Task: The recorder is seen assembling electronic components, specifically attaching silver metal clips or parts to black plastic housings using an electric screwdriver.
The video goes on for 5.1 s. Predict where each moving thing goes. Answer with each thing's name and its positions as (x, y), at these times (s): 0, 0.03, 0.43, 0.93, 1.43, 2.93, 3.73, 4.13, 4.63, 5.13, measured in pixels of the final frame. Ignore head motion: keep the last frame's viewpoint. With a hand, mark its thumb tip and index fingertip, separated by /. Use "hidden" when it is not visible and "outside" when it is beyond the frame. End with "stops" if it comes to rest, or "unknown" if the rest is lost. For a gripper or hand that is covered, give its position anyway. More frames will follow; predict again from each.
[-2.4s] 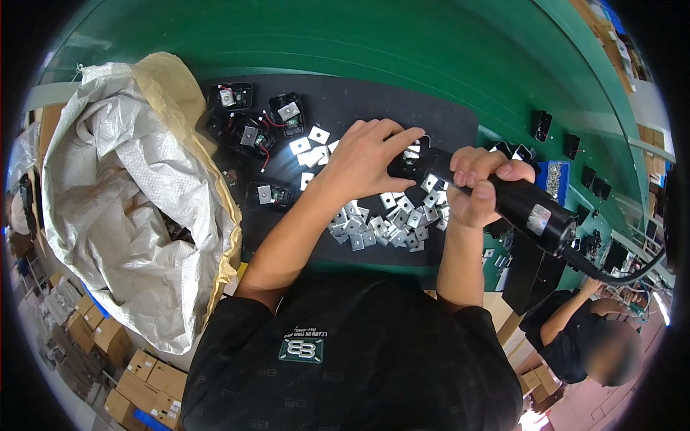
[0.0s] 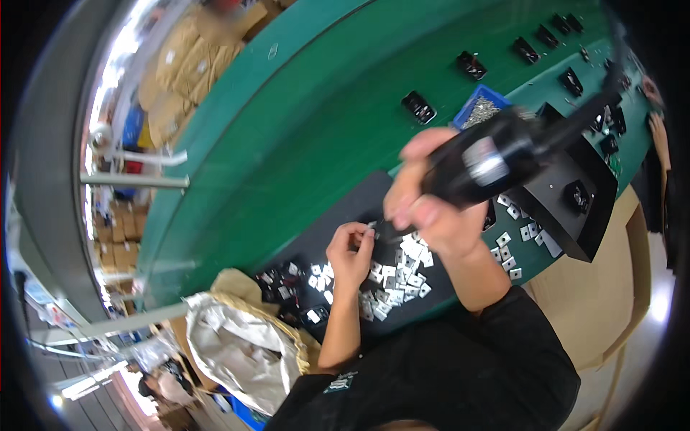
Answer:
black electric screwdriver: (474, 167) (470, 173) (358, 237) (369, 218) (362, 231) (366, 222) (343, 266) (348, 245) (351, 227) (350, 225)
black plastic housing: (418, 107) (418, 107) (418, 107) (413, 111) (384, 126) (320, 255) (320, 255) (320, 255) (345, 246) (347, 245)
silver metal clip: (370, 226) (369, 217) (397, 99) (386, 112) (376, 124) (348, 239) (348, 239) hidden hidden hidden
left hand: (377, 232)/(373, 229) (374, 220)/(369, 218) (396, 105)/(391, 103) (400, 113)/(396, 109) (376, 124)/(369, 116) (374, 267)/(361, 254) (375, 260)/(365, 256) (374, 260)/(341, 231) (379, 253)/(350, 220) (377, 248)/(349, 219)
right hand: (431, 213)/(425, 141) (420, 225)/(412, 150) (358, 312)/(331, 251) (375, 295)/(348, 222) (371, 296)/(345, 239) (361, 208)/(339, 172) (352, 292)/(327, 238) (354, 264)/(331, 213) (347, 227)/(339, 187) (343, 224)/(338, 188)

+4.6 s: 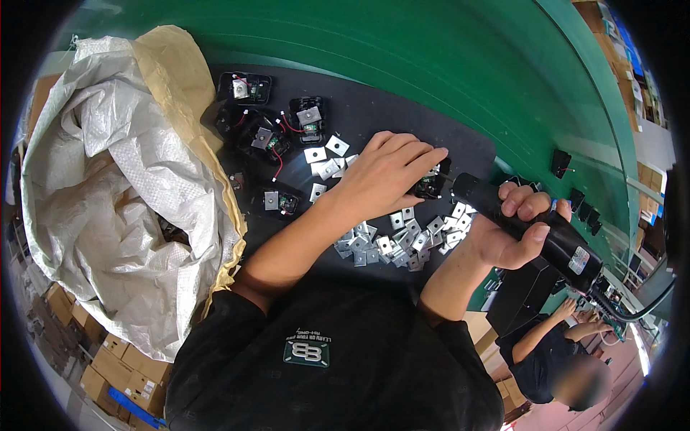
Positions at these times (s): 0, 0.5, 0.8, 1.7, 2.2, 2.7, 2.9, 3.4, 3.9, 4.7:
black electric screwdriver: (528, 224) (525, 219) (524, 217) (556, 262) (488, 292) (385, 419) (379, 428) (354, 350) (462, 190) (345, 340)
black plastic housing: (431, 178) (431, 177) (431, 177) (431, 174) (472, 194) (543, 248) (538, 243) hidden hidden hidden
silver metal clip: hidden hidden hidden (433, 168) (469, 186) (543, 242) hidden hidden hidden hidden
left hand: (418, 199)/(445, 152) (424, 195)/(446, 150) (424, 195)/(445, 151) (422, 195)/(446, 148) (454, 213)/(487, 167) (521, 259)/(557, 235) (515, 255)/(557, 223) (428, 192)/(436, 176) (420, 198)/(431, 172) (434, 193)/(449, 187)
right hand: (544, 235)/(567, 201) (538, 224)/(559, 193) (534, 223)/(559, 191) (557, 283)/(588, 236) (453, 344)/(476, 271) (393, 402)/(399, 396) (389, 409)/(391, 402) (371, 370)/(352, 330) (429, 238)/(433, 185) (365, 342)/(352, 324)

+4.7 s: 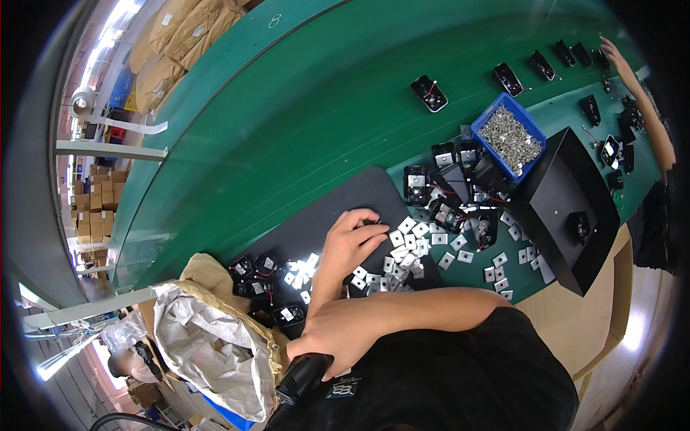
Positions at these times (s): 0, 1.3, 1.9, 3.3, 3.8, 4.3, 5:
black electric screwdriver: (304, 374) (306, 368) (307, 365) (302, 339) (388, 284) (376, 279) (350, 276)
left hand: (382, 240)/(384, 227) (369, 225)/(369, 218) (338, 227)/(334, 221) (293, 257)/(292, 257) (350, 285)/(349, 282) (366, 307)/(361, 301) (378, 313)/(371, 310)
right hand: (331, 376)/(307, 363) (325, 369)/(310, 353) (329, 366)/(307, 350) (321, 356)/(295, 332) (408, 343)/(342, 265) (419, 326)/(354, 225) (387, 325)/(329, 233)

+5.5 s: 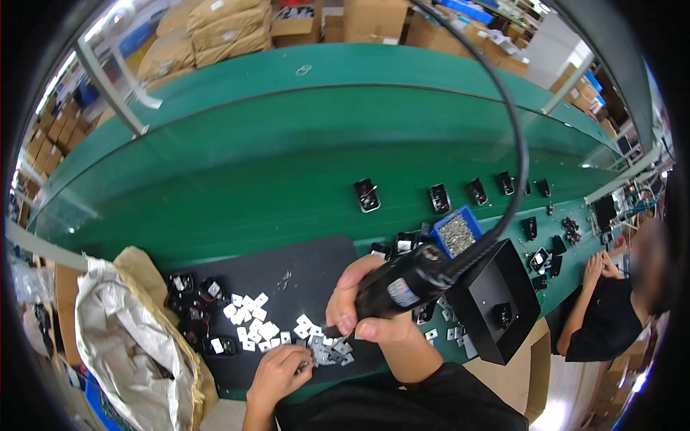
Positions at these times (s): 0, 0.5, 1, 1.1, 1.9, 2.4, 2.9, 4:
black electric screwdriver: (394, 289) (387, 308) (386, 304) (382, 305) (369, 305) (381, 308) (384, 310) (417, 289)
left hand: (310, 365)/(308, 360) (305, 343)/(305, 342) (308, 351)/(307, 345) (308, 353)/(308, 346) (310, 353)/(308, 345) (316, 349)/(313, 343) (319, 353)/(314, 339) (299, 330)/(298, 323)
right hand: (354, 334)/(342, 279) (348, 357)/(328, 307) (349, 355)/(327, 306) (347, 355)/(323, 305) (333, 354)/(311, 306) (348, 357)/(327, 308) (351, 359)/(326, 309) (371, 338)/(357, 281)

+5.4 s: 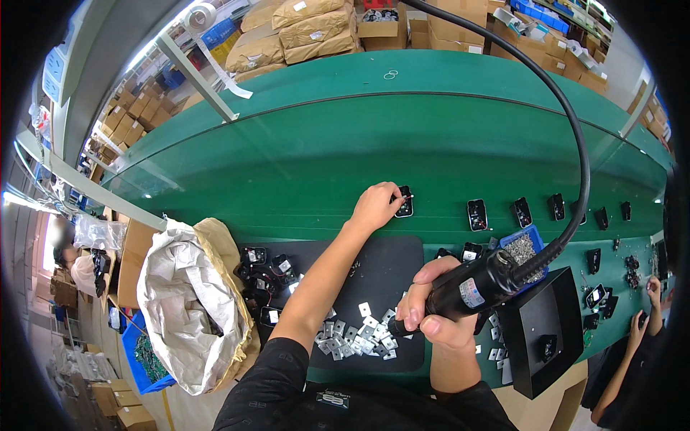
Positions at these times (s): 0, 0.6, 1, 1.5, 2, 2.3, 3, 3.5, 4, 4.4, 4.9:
black electric screwdriver: (466, 291) (468, 287) (446, 280) (427, 262) (425, 259) (418, 263) (440, 267) (385, 361) (408, 344) (479, 288) (433, 265)
black plastic housing: (402, 200) (379, 266) (371, 276) (377, 280) (377, 281) (378, 280) (375, 275) (480, 254) (510, 289) hidden hidden
silver metal clip: hidden hidden (391, 270) (393, 273) (394, 275) (395, 277) (385, 273) (453, 257) hidden hidden hidden
left hand: (401, 201)/(395, 195) (394, 257)/(396, 243) (389, 296)/(397, 257) (396, 299)/(401, 261) (396, 299)/(400, 261) (397, 297)/(400, 260) (386, 298)/(393, 259) (455, 294)/(449, 229) (485, 316)/(509, 274) (423, 298)/(433, 274) (362, 318)/(370, 304)
right hand: (419, 327)/(420, 274) (442, 317)/(449, 253) (427, 282)/(454, 241) (406, 255)/(432, 229) (408, 254)/(427, 226) (398, 261)/(420, 242) (400, 268)/(429, 225) (359, 399)/(345, 333) (385, 392)/(365, 317) (438, 350)/(432, 279) (410, 267)/(425, 232)

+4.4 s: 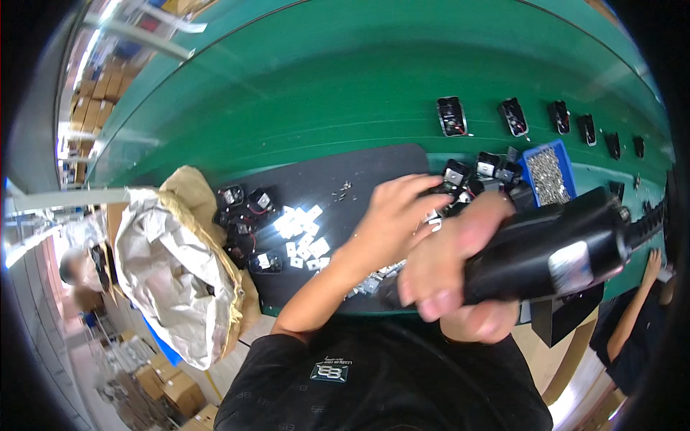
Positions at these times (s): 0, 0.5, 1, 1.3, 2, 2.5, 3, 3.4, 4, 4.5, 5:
black electric screwdriver: (528, 256) (450, 199) (398, 216) (388, 198) (430, 220) (337, 263) (335, 276) (346, 278) (399, 290) (406, 297) (393, 295)
black plastic housing: (452, 116) (452, 116) (452, 116) (452, 116) (452, 116) (452, 116) (417, 117) (411, 116) (375, 234) (355, 235) (355, 235)
silver metal clip: hidden hidden hidden hidden (361, 250) (411, 123) hidden hidden hidden (357, 232) (357, 232)
left hand: (434, 225)/(446, 197) (364, 250)/(371, 233) (365, 252)/(361, 245) (370, 255)/(367, 249) (361, 253)/(353, 246) (406, 129)/(397, 126) (412, 112)/(405, 109) (409, 114)/(402, 95) (372, 231)/(369, 217) (352, 270)/(353, 255) (362, 274)/(354, 261)
right hand: (458, 346)/(454, 235) (416, 202)/(434, 145) (365, 222)/(407, 167) (355, 192)/(388, 140) (389, 209)/(433, 149) (313, 298)/(322, 245) (325, 305)/(328, 259) (321, 310)/(327, 268) (349, 310)/(364, 248) (403, 334)/(445, 219) (390, 329)/(423, 225)

